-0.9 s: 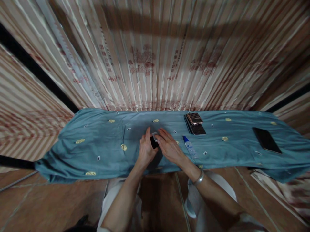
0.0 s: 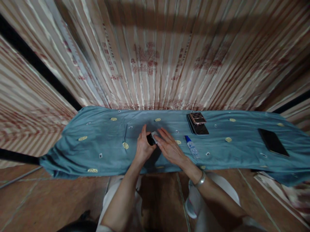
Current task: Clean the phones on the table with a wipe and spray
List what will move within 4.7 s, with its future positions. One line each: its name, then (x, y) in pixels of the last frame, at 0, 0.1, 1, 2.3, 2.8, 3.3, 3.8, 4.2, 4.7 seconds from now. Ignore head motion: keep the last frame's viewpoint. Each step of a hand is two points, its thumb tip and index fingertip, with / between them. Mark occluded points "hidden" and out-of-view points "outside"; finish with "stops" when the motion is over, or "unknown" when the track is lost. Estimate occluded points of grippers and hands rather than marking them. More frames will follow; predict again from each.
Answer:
black flip phone: (151, 139) (150, 139) (157, 139) (163, 134) (163, 130) (164, 136) (164, 130) (161, 134) (162, 130)
small gray wipe: (155, 136) (155, 136) (162, 137) (172, 136) (165, 132) (166, 130) (162, 133) (165, 131) (158, 137)
left hand: (154, 144)/(146, 125) (154, 143)/(146, 124) (161, 144)/(153, 125) (165, 140)/(158, 131) (165, 135)/(163, 131) (165, 137)/(165, 133) (163, 135)/(165, 134) (159, 133)/(163, 134) (160, 134)/(161, 133)
right hand: (159, 143)/(153, 136) (159, 144)/(153, 137) (166, 138)/(161, 132) (175, 128)/(172, 127) (163, 139)/(166, 127) (163, 139)/(164, 126) (163, 141)/(162, 128) (163, 140)/(165, 126) (158, 147)/(158, 132)

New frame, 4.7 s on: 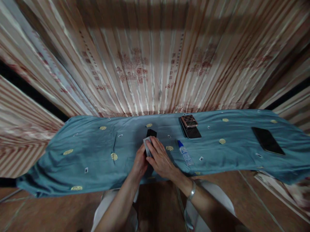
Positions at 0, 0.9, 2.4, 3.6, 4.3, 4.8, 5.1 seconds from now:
black flip phone: (151, 137) (155, 141) (148, 144) (154, 147) (160, 158) (157, 158) (155, 158)
small gray wipe: (147, 146) hidden (162, 146) (170, 143) (165, 132) (154, 145) (161, 136)
left hand: (149, 143)/(151, 140) (153, 142)/(155, 138) (146, 142)/(139, 137) (150, 143)/(154, 150) (158, 150)/(167, 155) unknown

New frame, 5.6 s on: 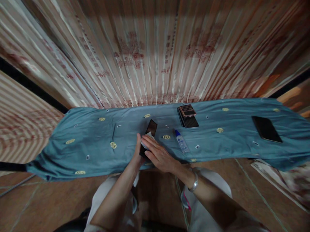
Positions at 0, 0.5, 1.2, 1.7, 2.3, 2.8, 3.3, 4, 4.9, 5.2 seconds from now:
black flip phone: (149, 135) (148, 129) (145, 127) (145, 128) (147, 128) (148, 128) (154, 143) (144, 132) (139, 130) (135, 131)
small gray wipe: (147, 139) (145, 142) (143, 136) (143, 136) (145, 131) (146, 130) (154, 122) (145, 131) (138, 142) (135, 150)
left hand: (140, 133)/(150, 138) (141, 134)/(154, 133) (139, 132)/(148, 130) (139, 132)/(146, 132) (140, 132)/(149, 131) (144, 134)/(147, 129) (151, 136)/(155, 131) (136, 129)/(144, 124) (128, 129)/(140, 124) (123, 128)/(135, 123)
right hand: (146, 152)/(140, 139) (146, 150)/(143, 136) (142, 143)/(141, 132) (144, 142)/(142, 132) (144, 143)/(141, 132) (144, 143)/(143, 129) (158, 125)/(156, 117) (144, 141)/(145, 128) (138, 156)/(135, 139) (136, 162)/(133, 145)

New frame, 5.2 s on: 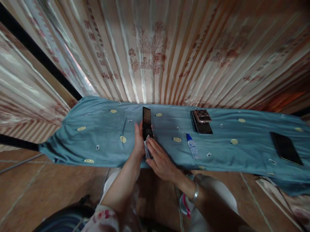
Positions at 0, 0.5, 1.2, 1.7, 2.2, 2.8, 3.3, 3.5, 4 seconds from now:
black flip phone: (147, 128) (147, 125) (151, 126) (155, 129) (156, 130) (154, 129) (148, 127) (147, 127) (151, 128)
small gray wipe: (147, 148) (151, 140) (154, 132) (158, 130) (157, 132) (161, 133) (155, 144) (155, 148) (148, 146)
left hand: (136, 123)/(148, 120) (142, 123)/(152, 122) (146, 125)/(155, 126) (150, 125)/(156, 128) (153, 127)/(157, 129) (149, 127)/(160, 125) (142, 125)/(153, 122) (142, 125)/(151, 122) (144, 126)/(153, 123)
right hand: (147, 160)/(146, 142) (152, 148)/(155, 132) (156, 135)/(156, 124) (160, 130)/(156, 125) (161, 132)/(155, 128) (163, 135)/(158, 129) (159, 145)/(152, 140) (160, 150)/(152, 143) (155, 152)/(147, 146)

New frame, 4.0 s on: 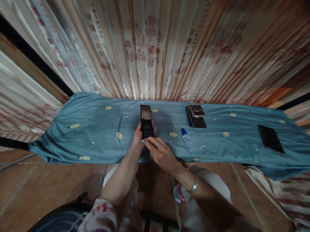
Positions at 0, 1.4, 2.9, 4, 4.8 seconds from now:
black flip phone: (147, 124) (154, 125) (155, 123) (148, 125) (149, 124)
small gray wipe: (144, 141) (155, 136) (151, 133) (145, 140) (156, 137)
left hand: (140, 122)/(149, 119) (149, 123)/(158, 124) (147, 120)/(158, 127) (142, 123)/(150, 122) (146, 123)/(151, 124)
right hand: (151, 147)/(143, 141) (159, 136)/(152, 132) (155, 137)/(148, 133) (152, 145)/(144, 143) (159, 134)/(155, 131)

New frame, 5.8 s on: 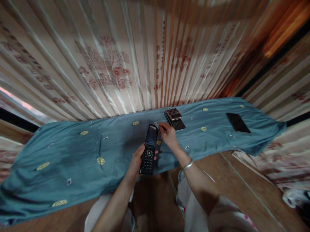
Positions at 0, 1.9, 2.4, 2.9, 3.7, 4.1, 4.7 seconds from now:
black flip phone: (149, 149) (140, 148) (146, 151) (146, 148) (140, 144) stops
small gray wipe: (156, 126) (136, 142) (147, 130) (151, 130) (145, 142) (141, 144) (140, 142)
left hand: (147, 145)/(150, 143) (132, 141)/(141, 139) (142, 142)/(147, 142) (143, 143)/(146, 141) (137, 141)/(141, 139) (134, 140)/(138, 138) (131, 140)/(141, 138)
right hand: (160, 127)/(156, 125) (143, 149)/(134, 140) (151, 135)/(145, 126) (154, 131)/(151, 123) (147, 141)/(144, 144) (145, 143)/(140, 138) (144, 143)/(138, 139)

